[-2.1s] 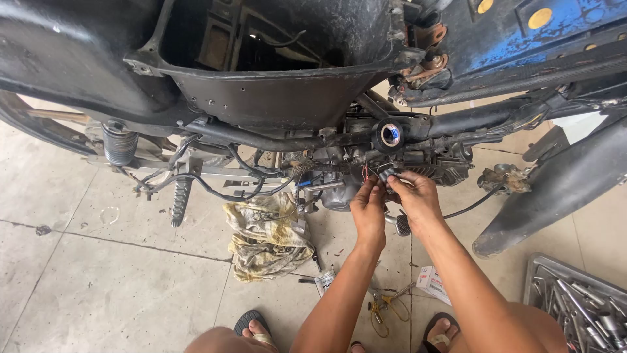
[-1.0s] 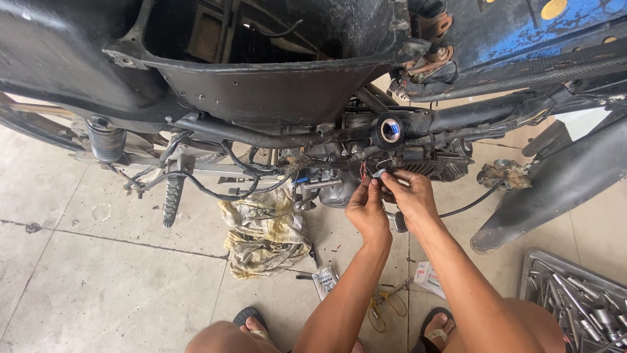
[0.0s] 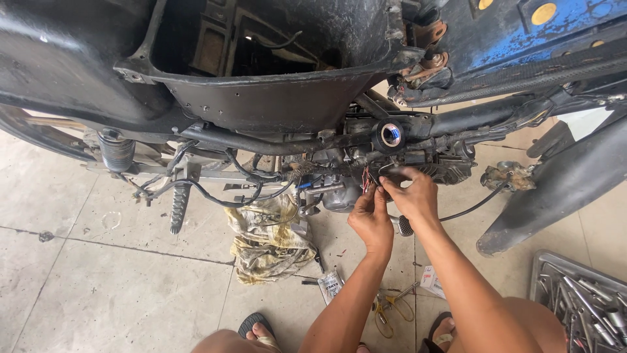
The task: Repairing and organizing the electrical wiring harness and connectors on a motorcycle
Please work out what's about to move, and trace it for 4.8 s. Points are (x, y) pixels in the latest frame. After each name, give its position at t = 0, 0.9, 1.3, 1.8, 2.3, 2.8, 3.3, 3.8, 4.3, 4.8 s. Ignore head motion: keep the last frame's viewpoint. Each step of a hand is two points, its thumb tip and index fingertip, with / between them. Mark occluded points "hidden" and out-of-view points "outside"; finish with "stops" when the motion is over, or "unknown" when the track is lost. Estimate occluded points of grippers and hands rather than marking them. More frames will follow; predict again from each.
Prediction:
left hand: (379, 190)/(376, 185) (384, 190)/(369, 191) (384, 192)/(374, 198) (371, 187)/(379, 189) (374, 181)/(377, 180) (374, 182)/(377, 186) (377, 187)/(374, 183) (380, 191)/(377, 188) (389, 193)/(385, 189) (373, 187)/(376, 187)
right hand: (382, 183)/(390, 176) (385, 181)/(382, 181) (382, 182)/(380, 181) (386, 192)/(381, 182) (382, 197)/(386, 185) (379, 179)/(381, 166) (380, 181)/(386, 173) (386, 178)/(390, 174) (383, 180)/(382, 185) (389, 192)/(390, 189)

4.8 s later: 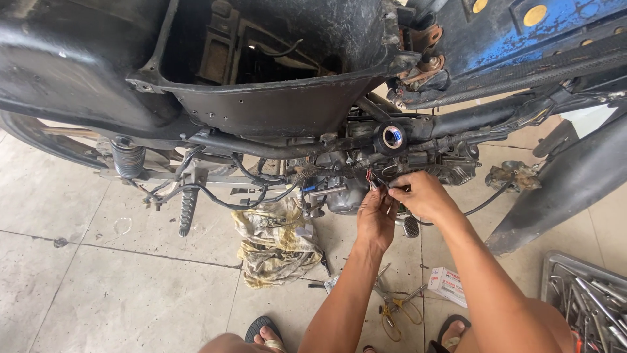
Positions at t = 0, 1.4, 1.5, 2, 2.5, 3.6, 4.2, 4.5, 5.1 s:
left hand: (377, 187)/(380, 187) (377, 187)/(378, 191) (377, 186)/(378, 191) (385, 189)/(384, 193) (381, 188)/(383, 188) (379, 189)/(377, 187) (383, 191)/(376, 185) (386, 191)/(374, 184) (391, 192)/(376, 184)
right hand: (393, 192)/(394, 189) (385, 182)/(382, 178) (385, 183)/(383, 177) (388, 179)/(384, 181) (390, 183)/(387, 187) (385, 185)/(386, 178) (383, 187)/(384, 183) (386, 184)/(387, 182) (384, 183)/(381, 178)

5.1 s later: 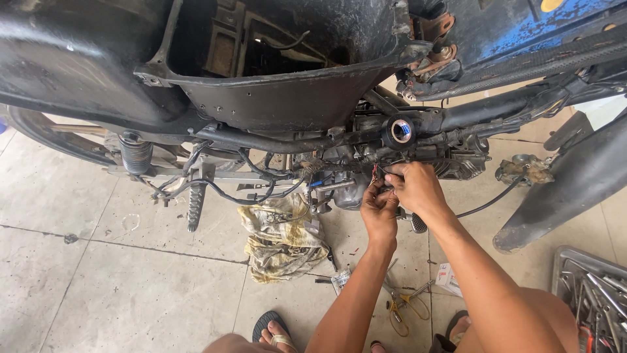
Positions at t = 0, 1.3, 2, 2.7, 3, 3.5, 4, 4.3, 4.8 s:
black electrical tape roll: (400, 131) (411, 132) (412, 190) (408, 197) (404, 209) (408, 246) (406, 215) (402, 214) (417, 196)
wire bundle with connector: (377, 177) hidden (395, 197) stops
left hand: (397, 189)/(382, 181) (436, 180)/(437, 167) (408, 218)/(407, 198) (411, 226)/(410, 175) (407, 234)/(398, 190) (413, 252)/(413, 212) (414, 242)/(394, 186) (414, 236)/(389, 194) (429, 196)/(424, 176)
right hand: (390, 181)/(386, 176) (412, 152)/(412, 136) (434, 196)/(434, 184) (430, 178)/(429, 174) (429, 192)/(430, 186) (435, 188)/(423, 184) (410, 202)/(411, 211) (410, 199)/(411, 210) (420, 182)/(424, 184)

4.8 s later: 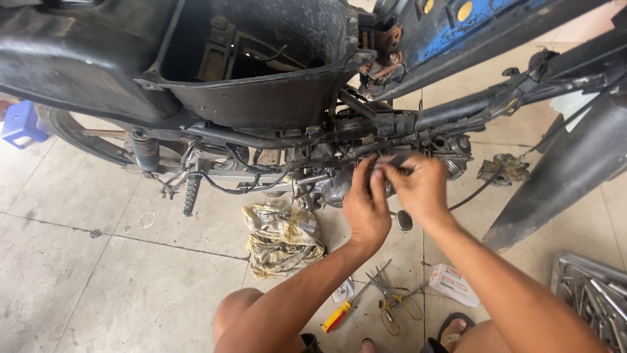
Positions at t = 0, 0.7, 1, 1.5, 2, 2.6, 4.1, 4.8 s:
black electrical tape roll: (373, 176) (363, 135) (359, 121) stops
left hand: (378, 173)/(376, 157) (371, 126)/(376, 121) (369, 166)/(365, 160) (363, 179)/(352, 170) (356, 171)/(356, 169) (356, 171)/(357, 172) stops
right hand: (376, 164)/(379, 165) (439, 144)/(443, 142) (422, 152)/(423, 141) (385, 176)/(381, 172) (379, 168)/(378, 165) (363, 165)/(367, 160) (362, 172)/(368, 174) (363, 172)/(368, 173)

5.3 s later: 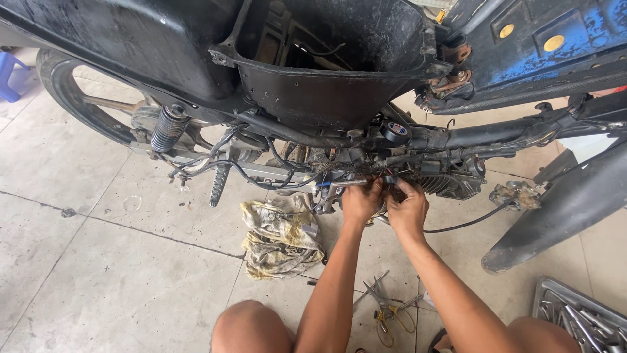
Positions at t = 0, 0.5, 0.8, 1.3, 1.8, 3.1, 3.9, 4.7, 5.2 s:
wire bundle with connector: (383, 184) (383, 183) (382, 181) (382, 181) (382, 185) (383, 195) (383, 184) (380, 179) (380, 197)
left hand: (383, 182)/(374, 189) (376, 185)/(374, 181) (380, 189)/(367, 195) (381, 193)/(379, 195) (372, 189)/(378, 196) (377, 179)/(375, 181) (377, 180)/(374, 181) (378, 186)/(378, 184) (371, 186)/(367, 196)
right hand: (388, 197)/(394, 184) (388, 195)/(388, 181) (382, 192)/(382, 191) (383, 183)/(378, 187) (386, 179)/(384, 179) (390, 193)/(387, 193) (383, 197)/(380, 195) (379, 183)/(374, 183) (385, 185)/(381, 185)

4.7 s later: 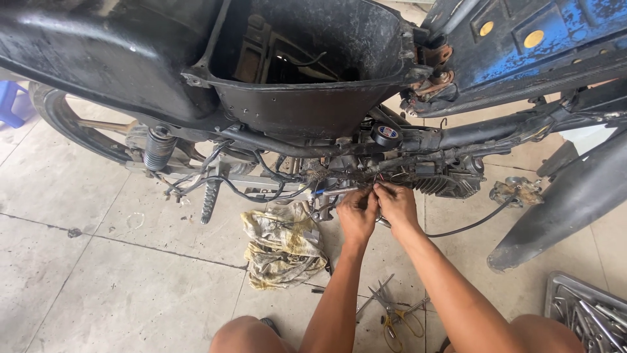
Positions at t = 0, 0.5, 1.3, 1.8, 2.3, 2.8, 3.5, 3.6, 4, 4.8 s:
wire bundle with connector: (376, 183) (378, 202) (375, 202) (381, 195) (378, 188) (382, 202) (388, 199) (389, 199) (383, 199) (392, 193)
left hand: (375, 192)/(374, 190) (368, 190)/(366, 200) (384, 179)/(376, 188) (376, 181)/(366, 186) (374, 186)/(376, 183) (370, 192)/(370, 198) (385, 181)/(384, 186) (386, 183)/(383, 185) (376, 183)/(372, 193) (400, 205)/(399, 213)
right hand: (377, 188)/(372, 188) (382, 189)/(378, 190) (382, 203)/(378, 200) (386, 200)/(383, 196) (381, 194)/(377, 191) (382, 186)/(379, 187) (402, 197)/(398, 193) (404, 197)/(400, 193) (408, 191)/(403, 186) (404, 140)/(410, 131)

